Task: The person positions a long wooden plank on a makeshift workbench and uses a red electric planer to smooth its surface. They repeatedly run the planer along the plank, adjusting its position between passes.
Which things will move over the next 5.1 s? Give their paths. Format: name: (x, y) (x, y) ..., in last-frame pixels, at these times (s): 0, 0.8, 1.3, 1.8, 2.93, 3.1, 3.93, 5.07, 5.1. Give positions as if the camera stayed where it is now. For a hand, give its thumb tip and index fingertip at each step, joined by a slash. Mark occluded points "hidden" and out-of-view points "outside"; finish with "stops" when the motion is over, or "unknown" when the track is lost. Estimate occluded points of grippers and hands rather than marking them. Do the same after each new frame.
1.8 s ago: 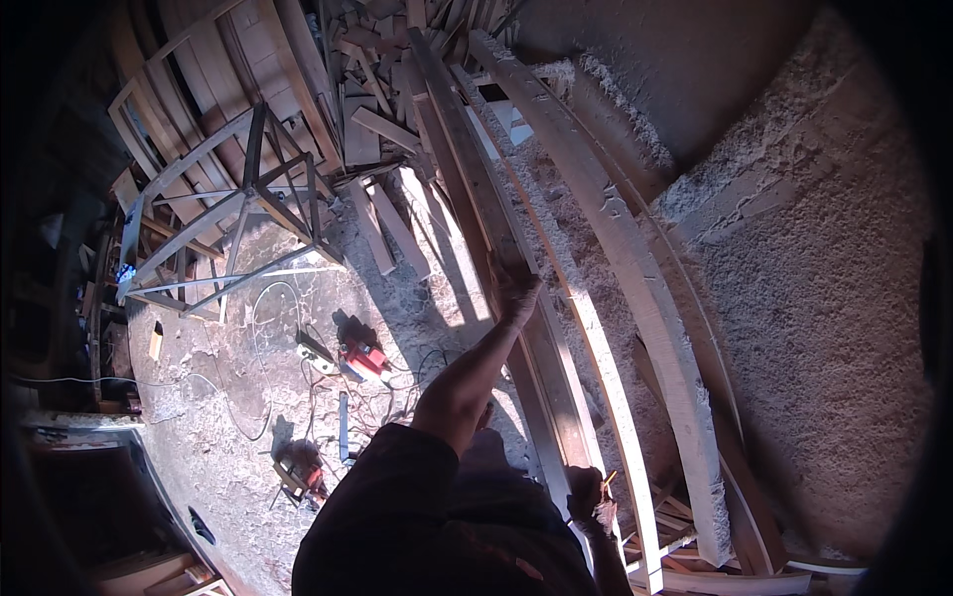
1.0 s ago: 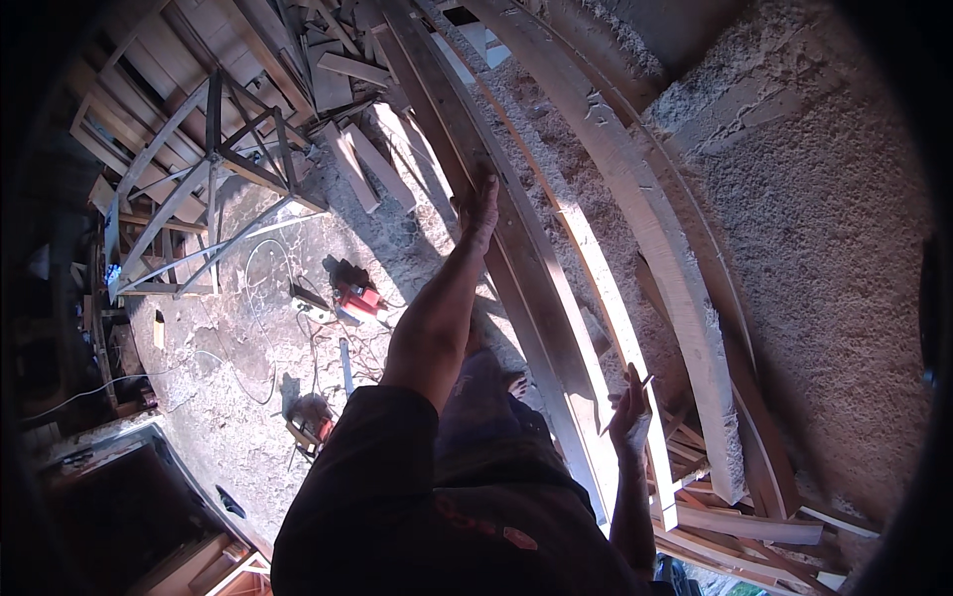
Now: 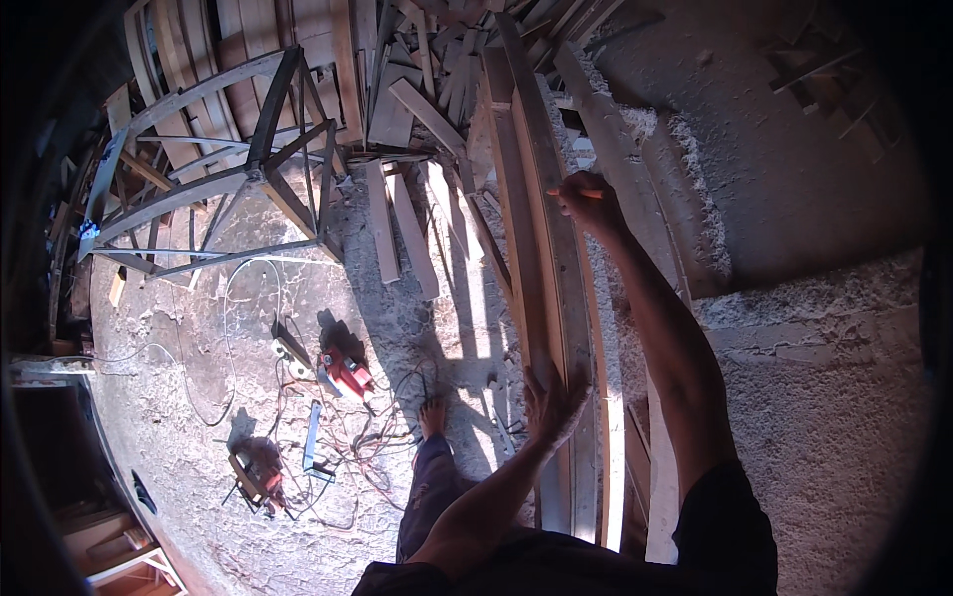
orange pencil: (575, 192) (538, 148) (579, 386) (575, 431) (599, 580) (600, 506) (616, 554) (614, 580) (613, 580)
long narrow dark wooden strip: (570, 305) (573, 284) (583, 319) (570, 349) (562, 417) (570, 411) (603, 433) (642, 424) (642, 424)
left hand: (591, 387)/(548, 362) (595, 390)/(551, 364) (588, 397)/(555, 363) (588, 349)/(538, 307) (567, 320)/(551, 295) (571, 325)/(551, 298) (562, 411)/(525, 375) (547, 391)/(532, 366) (547, 387)/(533, 362)
right hand: (558, 181)/(558, 191) (531, 148)/(536, 148) (573, 380)/(581, 381) (570, 423)/(573, 414) (594, 575)/(594, 565) (577, 503)/(602, 487) (583, 566)/(610, 542) (582, 588)/(604, 576) (582, 587)/(604, 575)

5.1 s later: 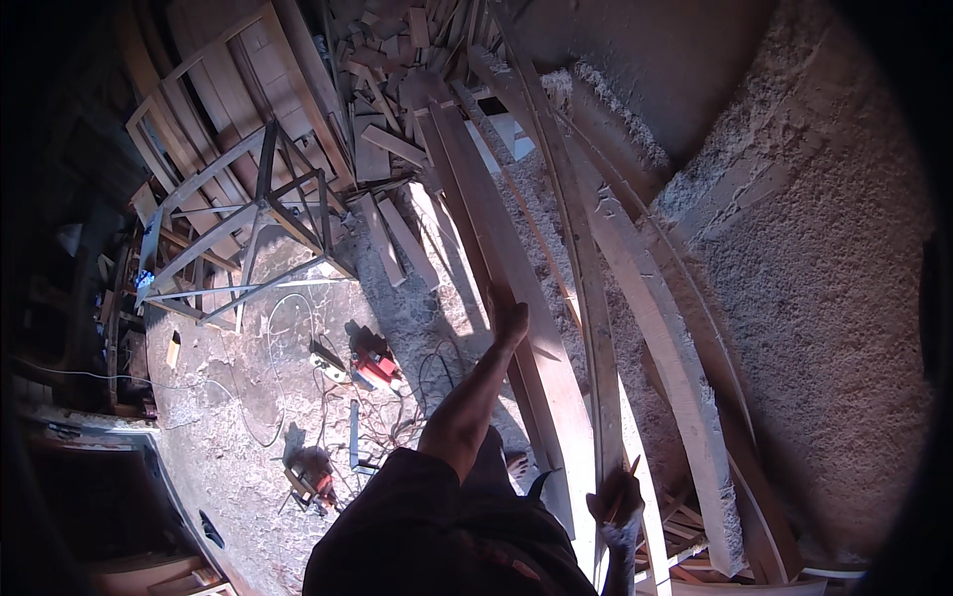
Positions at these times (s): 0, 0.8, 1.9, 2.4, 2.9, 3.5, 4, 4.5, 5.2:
orange pencil: (625, 486) (569, 428) (589, 501) (587, 504) (589, 507) (589, 506) (584, 492) (576, 486) (584, 491)
long narrow dark wooden strip: (591, 291) (515, 332) (517, 377) (502, 325) (506, 324) (505, 325) (505, 333) (506, 348) (495, 298)
left hand: (516, 301)/(497, 281) (476, 219)/(476, 228) (479, 218)/(470, 218) (479, 222)/(472, 224) (488, 224)/(484, 220) (488, 228)/(481, 223) (485, 222)/(480, 219) (486, 218)/(475, 217) (479, 199)/(449, 183)
right hand: (586, 498)/(613, 482) (540, 436)/(566, 416) (550, 508)/(582, 495) (554, 512)/(579, 497) (555, 515)/(579, 501) (553, 516)/(577, 502) (540, 502)/(574, 486) (538, 493)/(569, 480) (545, 500)/(575, 486)

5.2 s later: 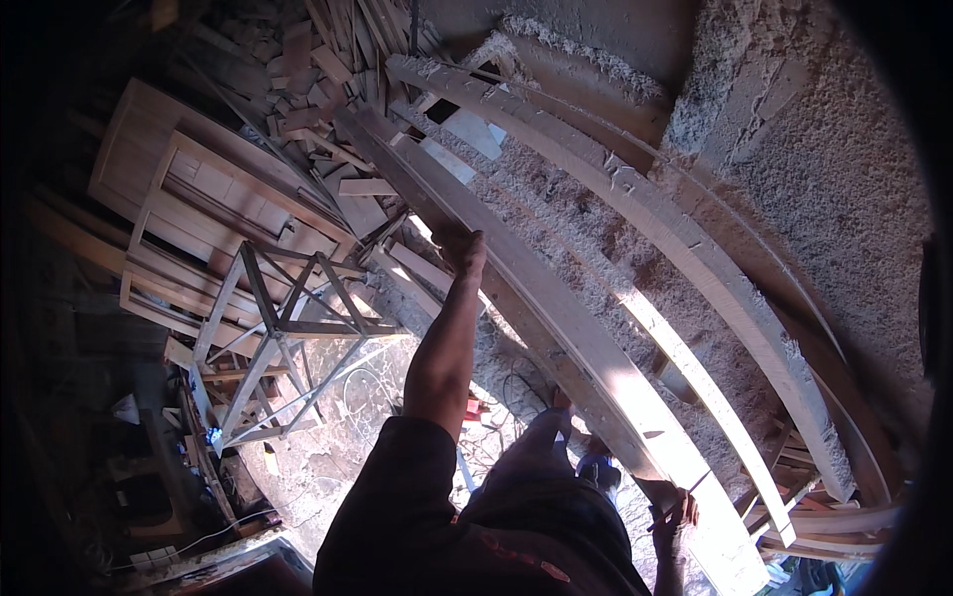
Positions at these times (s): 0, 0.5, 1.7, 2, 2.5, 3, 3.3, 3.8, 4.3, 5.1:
orange pencil: (691, 490) (691, 488) (693, 495) (645, 367) (425, 147) (403, 144) (408, 137) (593, 354) (598, 379) (611, 381)
long narrow dark wooden strip: (543, 343) (540, 342) (544, 340) (536, 325) (495, 275) (486, 268) (489, 265) (519, 320) (510, 332) (557, 367)
left hand: (480, 234)/(441, 231) (477, 230)/(438, 231) (487, 272)/(450, 220) (489, 273)/(452, 215) (499, 281)/(462, 223) (502, 282)/(460, 231) (504, 281)/(462, 225) (488, 274)/(452, 218) (471, 267)/(450, 223) (569, 376)/(535, 310)
right hand: (657, 509)/(681, 488) (650, 513)/(680, 489) (656, 515)/(682, 492) (657, 377)/(649, 365) (416, 149)/(414, 154) (394, 146)/(396, 150) (399, 140)/(400, 143) (584, 364)/(585, 353) (585, 383)/(593, 371) (613, 389)/(606, 381)

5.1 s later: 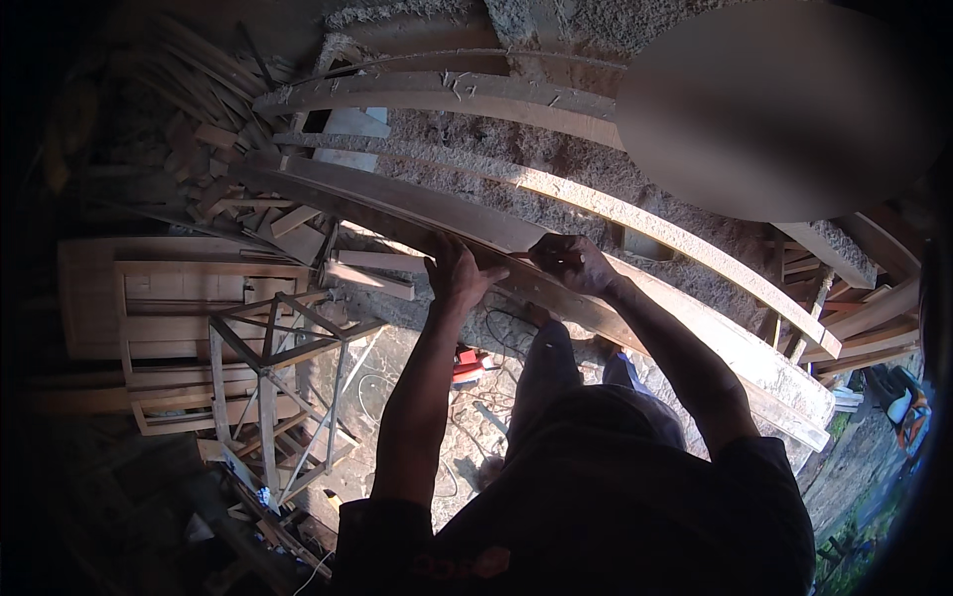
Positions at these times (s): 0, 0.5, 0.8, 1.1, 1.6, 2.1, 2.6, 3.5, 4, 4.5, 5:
orange pencil: (536, 256) (571, 265) (763, 373) (713, 349) (755, 289) (752, 237) (752, 259) (762, 175) (773, 190) (773, 190) hidden
long narrow dark wooden strip: (514, 280) (523, 278) (528, 277) (544, 275) (538, 191) (566, 182) (614, 202) (435, 183) stops
wide pale wooden plank: (514, 238) (514, 238) (514, 238) (514, 238) (514, 238) (542, 224) (558, 260) (544, 264) (398, 376) stops
right hand: (541, 263)/(531, 259) (554, 269)/(559, 266) (751, 374)/(753, 366) (692, 366)/(698, 344) (740, 285)/(739, 281) (736, 239)/(735, 232) (742, 256)/(743, 252) (770, 186)/(768, 162) (681, 280)/(675, 246) (649, 279)/(649, 246) (609, 276)/(596, 246)

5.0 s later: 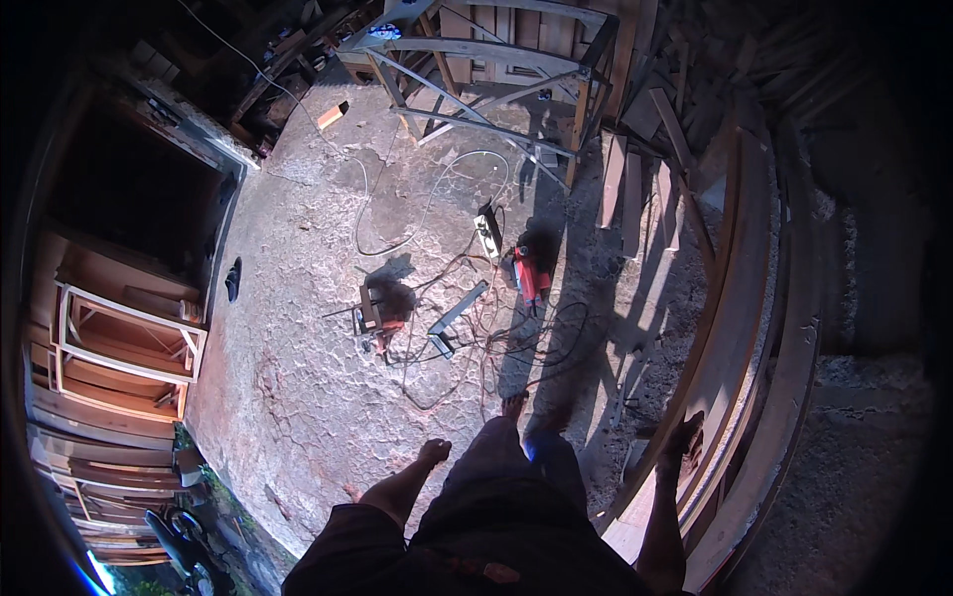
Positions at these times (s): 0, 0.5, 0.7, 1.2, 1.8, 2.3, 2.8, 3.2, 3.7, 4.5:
red electric planer: (529, 276) (529, 276) (529, 276) (529, 276) (529, 276) (529, 276) (529, 276) (529, 276) (529, 276) (560, 313)
left hand: (451, 441)/(449, 446) (489, 435)/(484, 435) (486, 415)/(484, 419) (486, 406)/(484, 410) (487, 429)/(486, 418) (500, 412)/(497, 408) (480, 410)/(473, 392) (500, 407)/(490, 379) (503, 390)/(499, 381) (503, 380)/(501, 370)
right hand: (674, 443)/(698, 431) (668, 437)/(695, 421) (662, 437)/(690, 419) (658, 443)/(689, 421) (669, 430)/(690, 415) (670, 429)/(696, 418) (666, 449)/(685, 441) (662, 426)/(685, 413) (532, 294)/(553, 283) (569, 314)/(580, 307)

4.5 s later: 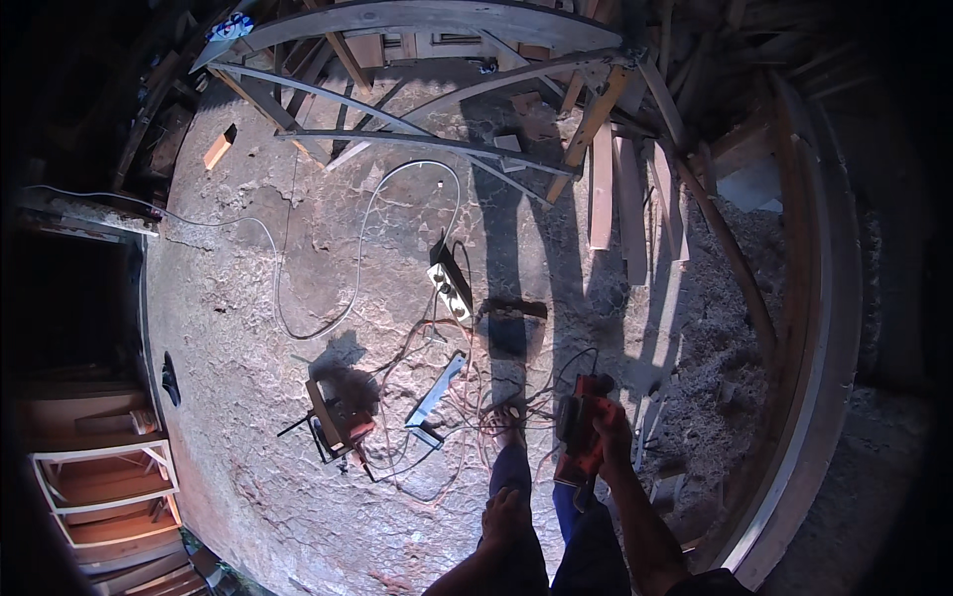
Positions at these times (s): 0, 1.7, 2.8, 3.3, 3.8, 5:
red electric planer: (585, 428) (753, 560) (840, 359) (774, 529) (841, 342) (834, 368)
left hand: (524, 507)/(517, 491) (620, 535)/(612, 529) (656, 493)/(650, 491) (624, 519)/(621, 516) (667, 488)/(657, 487) (659, 485)/(650, 484)
right hand: (594, 420)/(604, 402) (769, 552)/(740, 556) (858, 331)/(836, 350) (780, 525)/(758, 531) (858, 314)/(835, 329) (855, 339)/(834, 359)

